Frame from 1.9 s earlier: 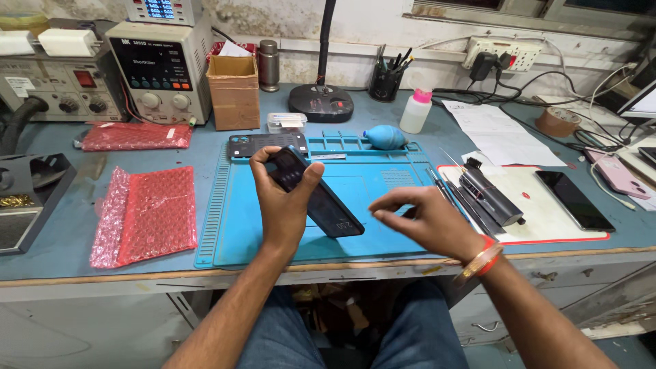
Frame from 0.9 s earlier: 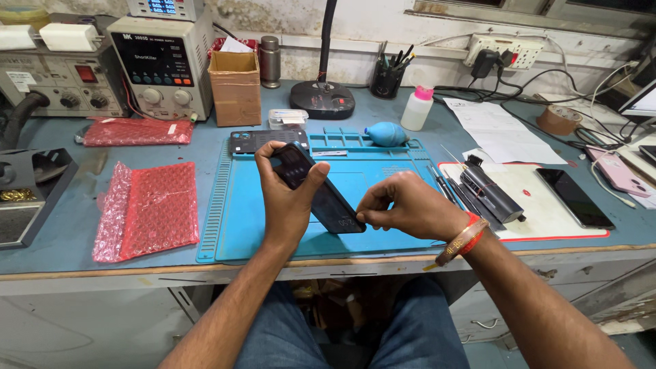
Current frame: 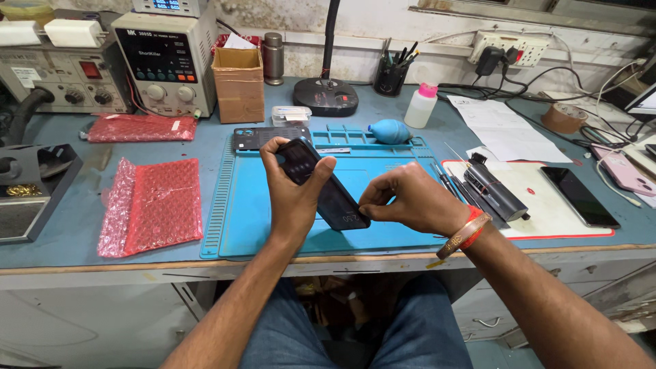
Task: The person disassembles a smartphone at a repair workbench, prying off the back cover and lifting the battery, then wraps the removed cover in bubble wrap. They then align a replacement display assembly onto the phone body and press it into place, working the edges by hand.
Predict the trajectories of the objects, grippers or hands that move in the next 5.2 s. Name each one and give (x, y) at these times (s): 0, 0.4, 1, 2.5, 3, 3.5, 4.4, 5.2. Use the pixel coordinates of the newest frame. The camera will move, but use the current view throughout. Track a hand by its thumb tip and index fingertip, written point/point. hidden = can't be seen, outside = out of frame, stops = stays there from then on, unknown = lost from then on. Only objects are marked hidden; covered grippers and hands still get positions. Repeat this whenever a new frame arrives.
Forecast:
black smartphone: (325, 187) (328, 187) (330, 187) (358, 183) (364, 179) (383, 187) (355, 202) (360, 211)
left hand: (331, 159)/(293, 146) (337, 158)/(299, 142) (344, 162)/(306, 143) (379, 194)/(359, 137) (373, 208)/(377, 146) (383, 213)/(405, 153) (380, 219)/(424, 159) (384, 225)/(390, 199)
right hand: (367, 212)/(364, 208) (367, 214)/(363, 211) (367, 216)/(368, 212) (390, 165)/(380, 152) (399, 179)/(388, 173) (410, 185)/(409, 187) (417, 202)/(408, 186) (420, 219)/(412, 205)

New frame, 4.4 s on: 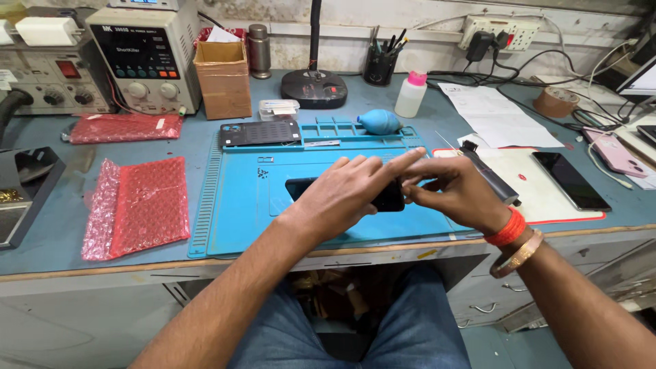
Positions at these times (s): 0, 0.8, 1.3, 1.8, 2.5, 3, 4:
black smartphone: (346, 195) (352, 204) (355, 204) (358, 206) (364, 209) (363, 210) (367, 213)
left hand: (372, 211)/(414, 150) (377, 217)/(382, 191) (379, 216)/(384, 189) (382, 222)/(382, 200) (350, 211)/(350, 190) (354, 215)/(354, 193) (347, 227)/(346, 196)
right hand: (409, 193)/(399, 177) (413, 210)/(404, 196) (417, 200)/(406, 191) (421, 205)/(414, 203) (406, 205)/(397, 198) (400, 201)/(389, 196) (348, 207)/(340, 202)

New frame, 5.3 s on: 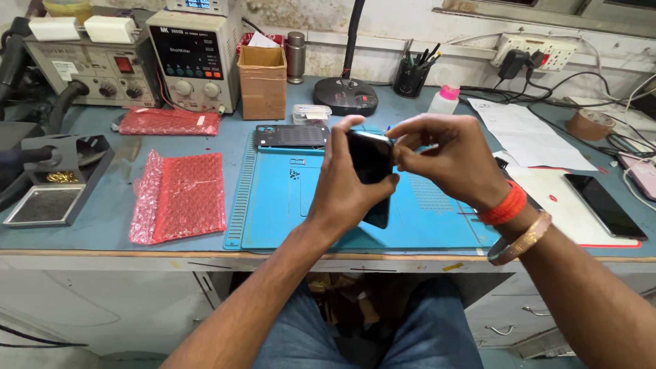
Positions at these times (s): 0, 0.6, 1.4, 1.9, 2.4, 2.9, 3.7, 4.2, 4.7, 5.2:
black smartphone: (371, 176) (392, 183) (418, 196) (392, 201) (384, 216) (384, 200) (344, 186) (351, 188) stops
left hand: (396, 180)/(357, 117) (404, 207)/(387, 123) (430, 230)/(425, 130) (388, 207)/(397, 184) (381, 225)/(389, 203) (381, 205)/(386, 178) (340, 174)/(324, 151) (362, 204)/(320, 148) (359, 206)/(326, 146) (358, 206)/(329, 147)
right hand: (398, 154)/(391, 137) (428, 175)/(408, 166) (431, 167)/(429, 164) (452, 197)/(433, 188) (435, 213)/(418, 207) (432, 199)/(433, 201) (370, 238)/(359, 210) (377, 242)/(364, 201) (366, 203)/(363, 181) (355, 190)/(357, 144)

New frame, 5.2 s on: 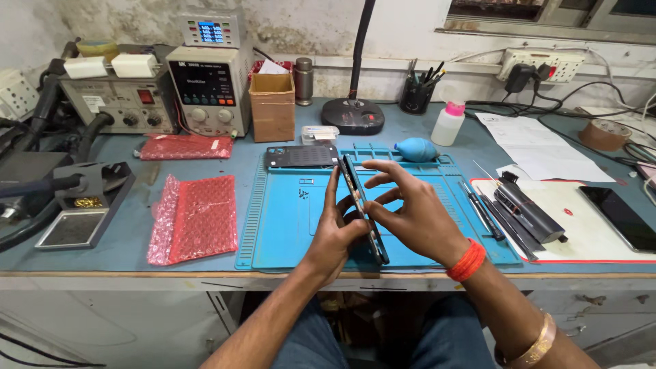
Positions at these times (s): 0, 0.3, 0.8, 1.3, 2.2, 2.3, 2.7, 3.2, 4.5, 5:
black smartphone: (361, 210) (359, 213) (351, 210) (352, 211) (352, 213) (352, 213) (343, 216) stops
left hand: (367, 224)/(337, 165) (365, 225)/(338, 166) (359, 223)/(335, 167) (360, 226)/(336, 168) (358, 227)/(335, 169) (359, 227)/(336, 167) (363, 224)/(357, 182) (357, 229)/(350, 185) (358, 231)/(350, 182) (359, 230)/(350, 177)
right hand: (363, 208)/(363, 163) (363, 204)/(359, 173) (356, 198)/(355, 187) (354, 202)/(360, 197) (352, 200)/(351, 180) (355, 199)/(354, 184) (350, 194)/(344, 187) (345, 193)/(340, 186) (342, 190)/(339, 185) (344, 185)/(343, 180)

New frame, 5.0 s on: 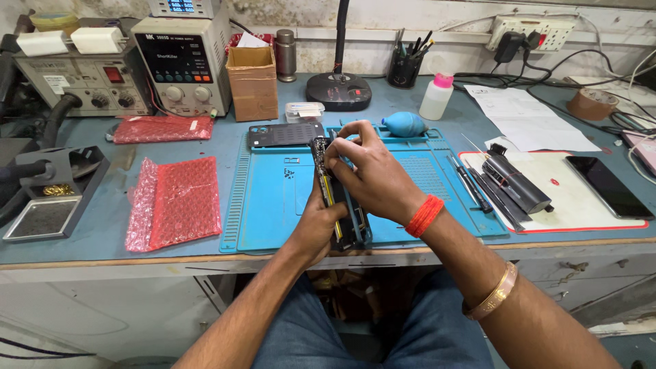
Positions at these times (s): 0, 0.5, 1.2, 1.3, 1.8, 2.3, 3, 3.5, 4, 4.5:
black smartphone: (332, 195) (331, 194) (328, 193) (328, 193) (332, 194) (326, 199) (334, 202) (358, 198) stops
dark phone midframe: (350, 189) (350, 189) (345, 188) (344, 188) (371, 170) (357, 150) (307, 138) (302, 137) stops
black graphite film sheet: hidden hidden hidden hidden (333, 186) (325, 191) (331, 194) (359, 195) stops
left hand: (348, 209)/(338, 155) (348, 207)/(337, 162) (347, 201)/(334, 162) (349, 200)/(332, 160) (347, 201)/(332, 166) (340, 188)/(320, 173) (338, 186)/(329, 172) (325, 170)/(374, 175) (329, 170)/(373, 169) (332, 170)/(373, 173)
right hand: (331, 163)/(329, 158) (333, 171)/(328, 167) (334, 199)/(333, 144) (348, 208)/(350, 167) (399, 188)/(397, 173) (394, 144)/(389, 140) (331, 115)/(335, 102) (396, 199)/(392, 189) (396, 210)/(398, 210) (391, 214)/(396, 213)

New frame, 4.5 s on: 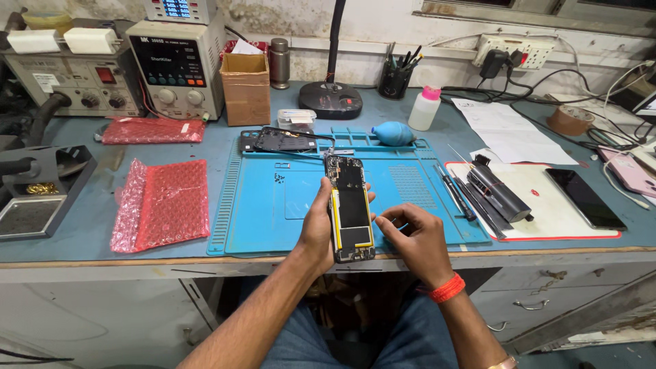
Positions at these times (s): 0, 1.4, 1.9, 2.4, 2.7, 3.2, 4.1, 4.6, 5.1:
black smartphone: (350, 208) (349, 211) (350, 214) (355, 224) stops
black graphite film sheet: (352, 205) (352, 202) (362, 207) (364, 173) (363, 171) (354, 171) stops
left hand: (322, 176)/(363, 180) (323, 180)/(348, 184) (343, 195)/(347, 183) (328, 184)/(364, 183) (322, 182)/(370, 186) (353, 192)/(364, 183) (347, 187)/(355, 186) (346, 189)/(362, 185) (347, 188)/(364, 184)
right hand: (379, 220)/(384, 220) (348, 230)/(356, 218) (370, 215)/(364, 196) (368, 179)/(372, 179) (367, 177)/(375, 183) (367, 177)/(377, 166) (379, 198)/(366, 194) (372, 205)/(371, 196) (366, 204)/(372, 198)

